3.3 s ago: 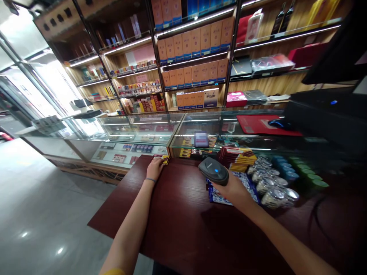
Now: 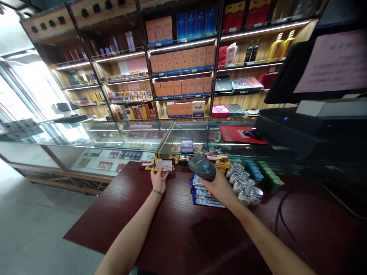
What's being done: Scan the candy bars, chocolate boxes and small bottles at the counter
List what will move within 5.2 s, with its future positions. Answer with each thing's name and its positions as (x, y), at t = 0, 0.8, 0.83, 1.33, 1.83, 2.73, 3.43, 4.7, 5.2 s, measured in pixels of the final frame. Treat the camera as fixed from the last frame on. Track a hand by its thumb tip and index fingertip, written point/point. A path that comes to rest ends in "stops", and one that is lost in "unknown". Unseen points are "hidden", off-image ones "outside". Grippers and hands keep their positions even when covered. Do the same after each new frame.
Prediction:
dark gray barcode scanner: hidden (190, 179) (190, 179) (195, 173) (196, 173) (219, 157) (292, 150) (233, 154) (192, 179)
maroon and yellow chocolate box: (165, 164) (165, 165) (164, 165) (149, 158) (149, 164) hidden (146, 163) stops
maroon and yellow chocolate box: hidden hidden hidden hidden hidden hidden hidden (170, 165) (158, 166)
left hand: (162, 166)/(158, 167) (161, 167)/(157, 167) (161, 167)/(157, 167) (146, 162)/(146, 159) (153, 168)/(153, 168) (162, 165)/(162, 158) (230, 168)/(228, 159) (166, 166)/(160, 165) (157, 169)/(154, 170)

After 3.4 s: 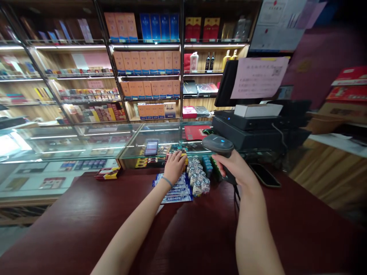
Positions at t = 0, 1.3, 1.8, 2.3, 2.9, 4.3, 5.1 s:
dark gray barcode scanner: (218, 145) (180, 153) (150, 181) (150, 184) (154, 174) (160, 168) (201, 148)
maroon and yellow chocolate box: hidden (132, 169) (125, 172) (125, 172) (107, 169) (111, 169) (108, 170)
left hand: (185, 165)/(183, 157) (125, 172)/(119, 172) (117, 177)/(113, 178) (116, 176)/(113, 179) (99, 172)/(96, 172) (114, 177)/(110, 173) (166, 163)/(168, 155)
right hand: (211, 155)/(217, 156) (172, 164)/(177, 159) (150, 192)/(152, 179) (151, 195)/(151, 183) (153, 185)/(156, 177) (156, 178)/(160, 167) (197, 159)/(201, 155)

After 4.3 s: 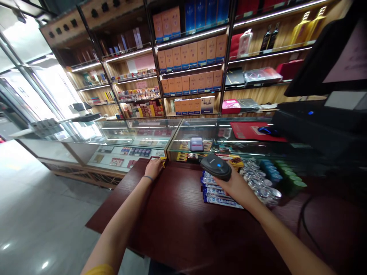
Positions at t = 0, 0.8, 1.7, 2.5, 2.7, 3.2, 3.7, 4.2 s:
dark gray barcode scanner: (216, 167) (284, 151) (305, 149) (224, 167) (211, 170) (202, 181) (205, 176) (208, 173)
maroon and yellow chocolate box: hidden hidden hidden (176, 162) (174, 162) (172, 163) (173, 164) (160, 155)
left hand: (164, 166)/(162, 162) (218, 161)/(221, 153) (236, 167)/(243, 164) (175, 163)/(170, 163) (171, 163)/(168, 165) (170, 164)/(167, 165) (170, 164)/(167, 165) (159, 161)/(158, 157)
right hand: (214, 176)/(215, 165) (276, 164)/(280, 159) (293, 163)/(302, 163) unknown

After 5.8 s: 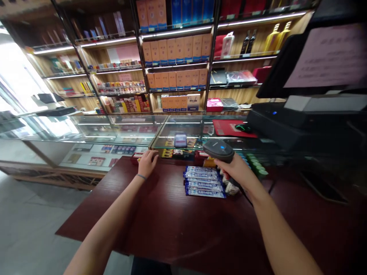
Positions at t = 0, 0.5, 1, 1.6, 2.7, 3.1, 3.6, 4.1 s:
dark gray barcode scanner: (218, 150) (261, 147) (268, 145) (239, 144) (188, 171) (192, 166) (194, 164) (196, 163)
maroon and yellow chocolate box: hidden hidden hidden (176, 157) (159, 160) (147, 154) (141, 156) (143, 154)
left hand: (157, 155)/(158, 153) (209, 160)/(214, 153) (213, 162)/(219, 159) (175, 160)/(170, 156) (159, 162)/(155, 162) (146, 157)/(143, 158) (139, 161)/(143, 160) (142, 160)/(146, 157)
right hand: (213, 160)/(215, 154) (255, 158)/(262, 159) (260, 156)/(264, 154) (231, 155)/(234, 149) (190, 182)/(192, 173) (192, 177)/(193, 167) (193, 175)/(193, 162) (194, 172)/(194, 160)

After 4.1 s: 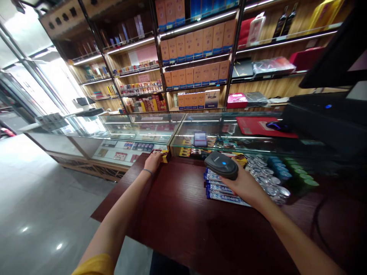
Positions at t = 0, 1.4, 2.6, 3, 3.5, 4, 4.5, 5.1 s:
dark gray barcode scanner: (221, 165) (320, 149) (227, 160) (210, 174) (212, 172) (214, 169) (214, 169) (220, 168)
maroon and yellow chocolate box: hidden hidden (177, 157) (175, 158) (175, 158) (161, 151) (158, 152) (160, 151)
left hand: (161, 158)/(165, 155) (237, 164)/(244, 157) (176, 159)/(173, 159) (174, 160)/(172, 160) (174, 159)/(171, 161) (160, 154)/(158, 155) (155, 158)/(158, 157) (161, 160)/(164, 155)
right hand: (219, 175)/(219, 161) (308, 163)/(323, 167) (224, 171)/(225, 159) (211, 185)/(209, 173) (213, 184)/(214, 172) (215, 182)/(215, 172) (212, 180)/(214, 172) (217, 177)/(217, 167)

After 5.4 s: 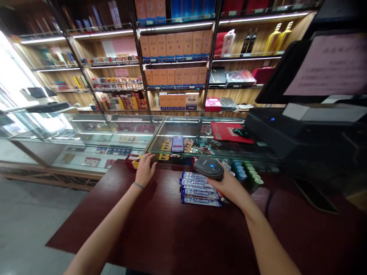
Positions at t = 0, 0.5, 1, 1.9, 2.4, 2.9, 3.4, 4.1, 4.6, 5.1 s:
dark gray barcode scanner: (209, 168) (235, 163) (239, 162) (201, 178) (184, 185) (189, 177) (195, 173) (201, 170) (220, 162) (246, 163)
maroon and yellow chocolate box: hidden hidden hidden (153, 167) (152, 168) (142, 165) (134, 159) stops
left hand: (156, 163)/(155, 156) (207, 169)/(208, 162) (208, 169)/(209, 166) (152, 170)/(149, 168) (150, 170)/(147, 169) (140, 168)/(138, 169) (133, 168)/(133, 164) (138, 167)/(138, 159) (152, 165)/(151, 156) (204, 169)/(208, 161)
right hand: (206, 180)/(207, 165) (230, 174)/(231, 167) (232, 173)/(236, 169) unknown

